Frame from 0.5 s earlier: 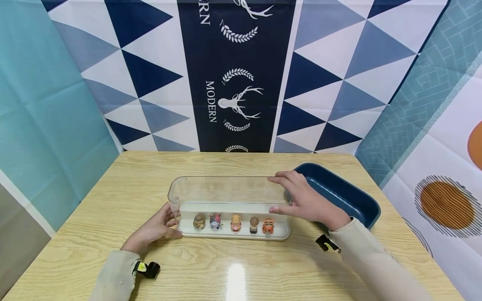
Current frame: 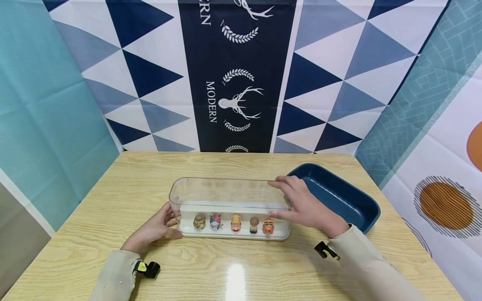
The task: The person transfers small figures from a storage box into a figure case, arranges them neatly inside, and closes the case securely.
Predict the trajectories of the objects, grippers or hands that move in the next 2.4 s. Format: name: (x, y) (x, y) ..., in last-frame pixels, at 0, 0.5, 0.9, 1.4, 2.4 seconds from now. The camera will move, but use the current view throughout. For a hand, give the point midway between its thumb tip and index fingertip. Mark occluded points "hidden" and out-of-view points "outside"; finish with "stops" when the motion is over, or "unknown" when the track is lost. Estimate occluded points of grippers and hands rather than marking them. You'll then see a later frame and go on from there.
clear plastic case lid: (230, 194) (231, 199) (231, 201) (231, 205) (231, 208)
right hand: (276, 198) (274, 200) (274, 203) (272, 205) (273, 208)

